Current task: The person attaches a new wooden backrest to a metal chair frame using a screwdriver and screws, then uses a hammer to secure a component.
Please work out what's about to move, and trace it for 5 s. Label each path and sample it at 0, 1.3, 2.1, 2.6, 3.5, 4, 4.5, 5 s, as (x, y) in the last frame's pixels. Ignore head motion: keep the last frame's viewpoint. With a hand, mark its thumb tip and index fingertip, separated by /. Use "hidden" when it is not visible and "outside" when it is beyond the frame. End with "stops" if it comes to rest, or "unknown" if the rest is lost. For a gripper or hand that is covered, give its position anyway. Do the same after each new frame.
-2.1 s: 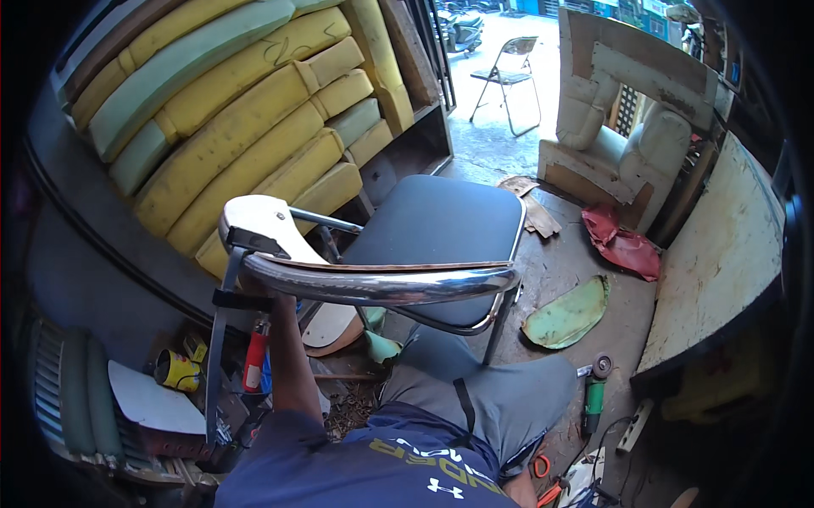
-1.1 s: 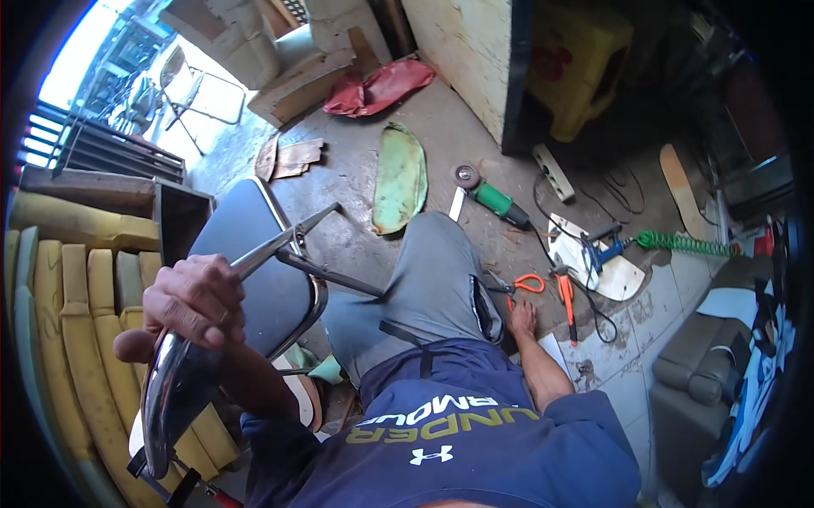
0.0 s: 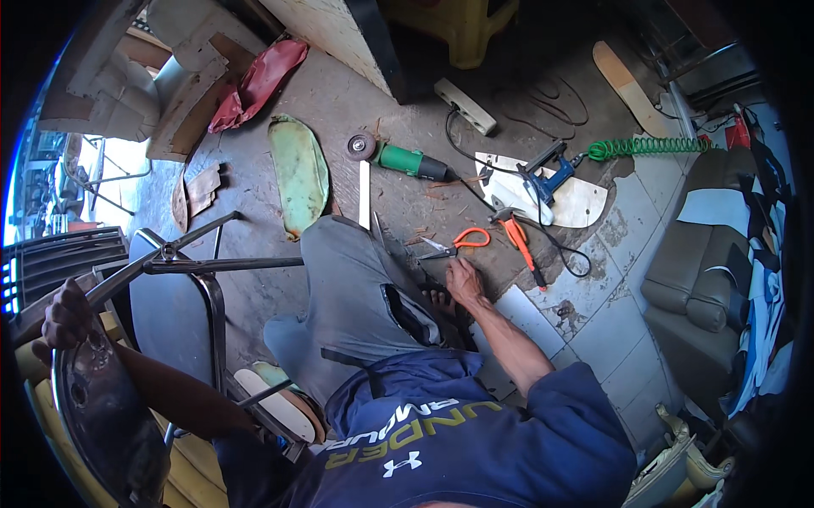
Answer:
metal folding chair with blue seat and clamped wooden backrest: (146, 337) (155, 353) (161, 344) stops
yellow-handled screwdriver: hidden (181, 320) (155, 317) (170, 305) (169, 301) (173, 304) (168, 313) (181, 298)
left hand: (43, 350)/(76, 353) (73, 356)/(38, 295) (68, 345)/(39, 293) (50, 291)/(93, 300) (60, 320)/(56, 305) (59, 317)/(44, 301) (59, 312)/(44, 275) (63, 311)/(46, 272)
right hand: (449, 272)/(449, 265) (217, 330)/(173, 305) (165, 331)/(150, 289) (197, 307)/(158, 287) (179, 324)/(183, 285) (196, 307)/(157, 283) (192, 322)/(153, 305) (193, 318)/(185, 290)

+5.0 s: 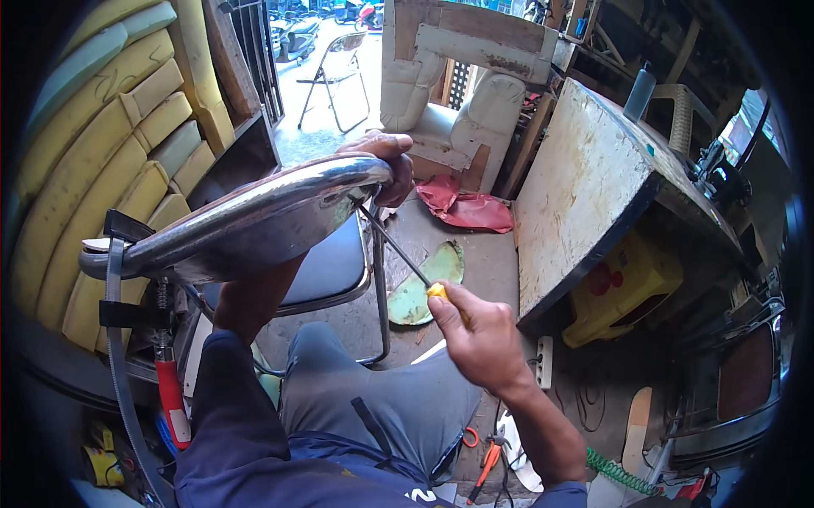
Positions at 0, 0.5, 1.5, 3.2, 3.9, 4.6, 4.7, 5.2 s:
metal folding chair with blue seat and clamped wooden backrest: (299, 246) (302, 246) (305, 246) hidden (324, 297) stops
yellow-handled screwdriver: (431, 287) (435, 285) (433, 286) (412, 416) (389, 417) (380, 422) (380, 420) (378, 411)
small metal screw: hidden hidden hidden hidden hidden (338, 397) (338, 395) (335, 375)
right hand: (431, 306)/(430, 285) (441, 307)/(450, 281) (438, 307)/(452, 288) (412, 425)/(412, 426) (394, 428)/(397, 423) (387, 431)/(389, 422) (386, 429)/(388, 420) (384, 421)/(387, 411)

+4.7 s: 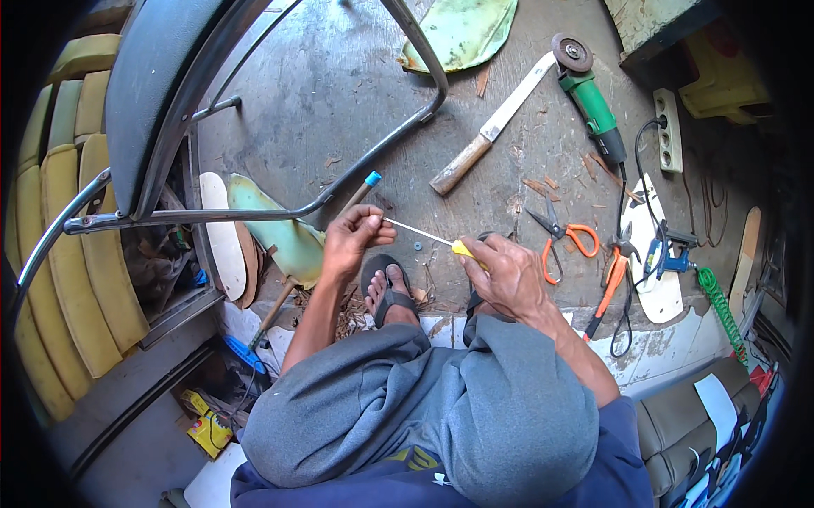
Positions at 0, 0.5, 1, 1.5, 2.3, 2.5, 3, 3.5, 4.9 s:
metal folding chair with blue seat and clamped wooden backrest: (188, 89) (188, 89) (188, 89) (188, 89) (149, 10) outside outside outside outside
yellow-handled screwdriver: (453, 245) (445, 231) (446, 249) (454, 218) (356, 188) (204, 379) (548, 139) (551, 225) (568, 204)
small metal screw: (382, 217) (367, 188) (363, 211) (375, 158) (69, 101) hidden outside (541, 172) (540, 124)
left hand: (375, 216)/(379, 212) (362, 204)/(366, 199) (369, 239)/(363, 231) (90, 329)/(82, 311) unknown
right hand: (466, 261)/(466, 241) (458, 248)/(460, 227) (461, 266)/(460, 245) (471, 242)/(464, 222) (436, 320)/(400, 182) outside/(304, 288) (568, 218)/(565, 148) (552, 239)/(553, 228) (569, 233)/(572, 216)

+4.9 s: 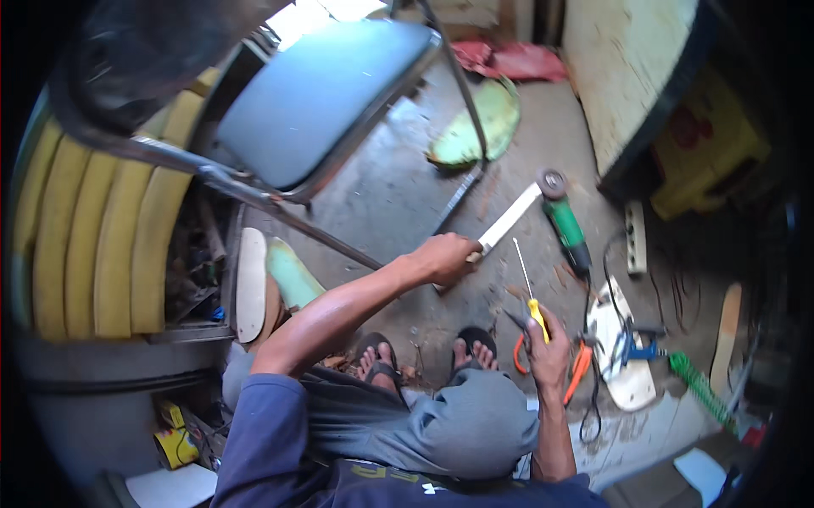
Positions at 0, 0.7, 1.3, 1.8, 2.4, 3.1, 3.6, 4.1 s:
metal folding chair with blue seat and clamped wooden backrest: (312, 108) (322, 83) (314, 91) (312, 94) (290, 94) (259, 94) (280, 99) (258, 96)
yellow-handled screwdriver: (532, 300) (196, 169) (98, 224) (125, 260) (70, 241) (106, 129) (104, 115) (32, 170)
small metal screw: (515, 240) (103, 54) hidden hidden hidden hidden hidden hidden
left hand: (472, 267)/(475, 250) (145, 49)/(151, 37) (142, 56)/(145, 49) (151, 52)/(154, 28) (150, 48)/(152, 34) (146, 67)/(148, 48) (146, 54)/(150, 47) (132, 64)/(140, 62)
right hand: (530, 320)/(536, 310) (243, 249)/(182, 132) (128, 341)/(92, 163) (164, 349)/(93, 187) (34, 330)/(44, 155) (123, 217)/(118, 112) (132, 197)/(105, 96) (59, 246)/(41, 204)

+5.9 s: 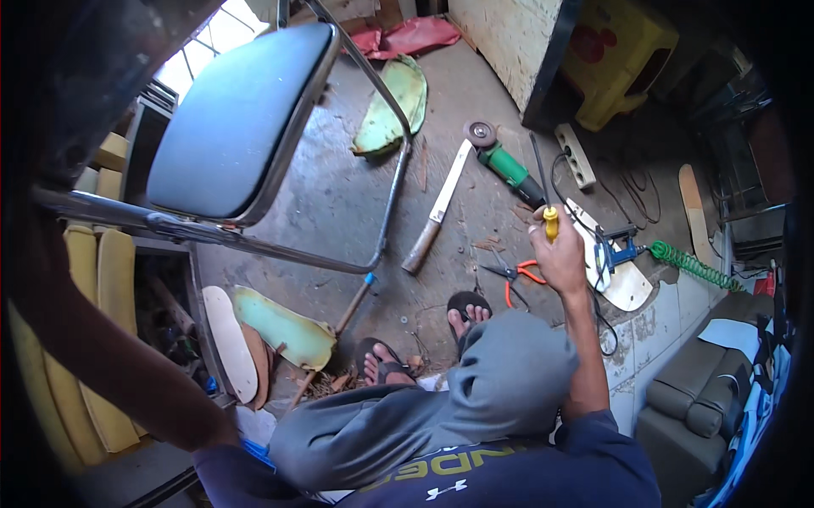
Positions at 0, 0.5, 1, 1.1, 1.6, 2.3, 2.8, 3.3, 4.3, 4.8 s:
yellow-handled screwdriver: (549, 210) (468, 241) (453, 265) (442, 269) (405, 319) (427, 320) (513, 266) (512, 226) (389, 279) (394, 290)
small metal nut: hidden hidden hidden hidden hidden (327, 326) (343, 323) (353, 325) hidden hidden
right hand: (534, 230)/(540, 221) (467, 251)/(471, 239) (442, 280)/(444, 280) (431, 290)/(432, 289) (406, 334)/(403, 325) (429, 330)/(437, 323) (509, 272)/(518, 257) (507, 231)/(513, 225) (393, 298)/(384, 270) (416, 305)/(393, 280)

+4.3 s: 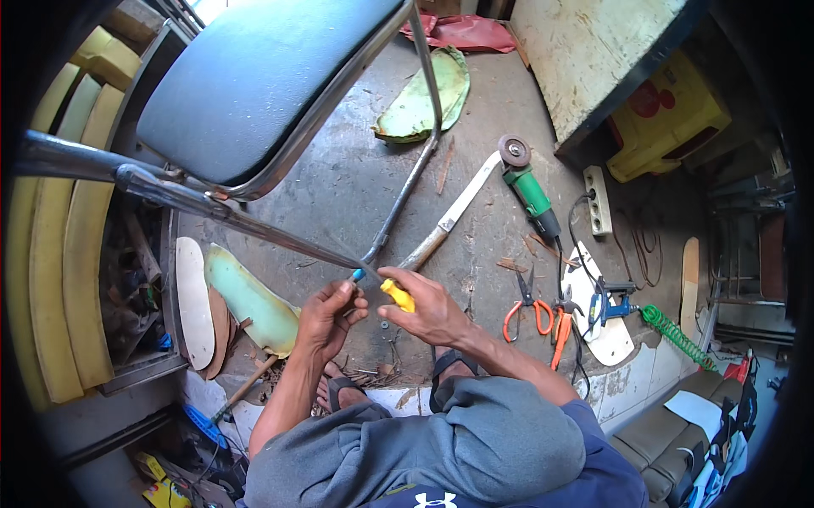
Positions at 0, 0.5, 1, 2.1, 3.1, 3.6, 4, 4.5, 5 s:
metal folding chair with blue seat and clamped wooden backrest: (267, 95) (267, 95) (267, 95) (272, 23) outside outside outside outside outside
yellow-handled screwdriver: (387, 284) (391, 299) (391, 298) (167, 145) hidden outside outside hidden hidden
small metal screw: hidden (323, 265) (307, 252) hidden hidden hidden hidden hidden hidden
left hand: (343, 283)/(352, 285) (307, 265)/(318, 261) (291, 246)/(305, 243) unknown
right hand: (387, 307)/(384, 274) (411, 321)/(394, 289) (405, 318)/(385, 286) (264, 464)/(231, 69) unknown

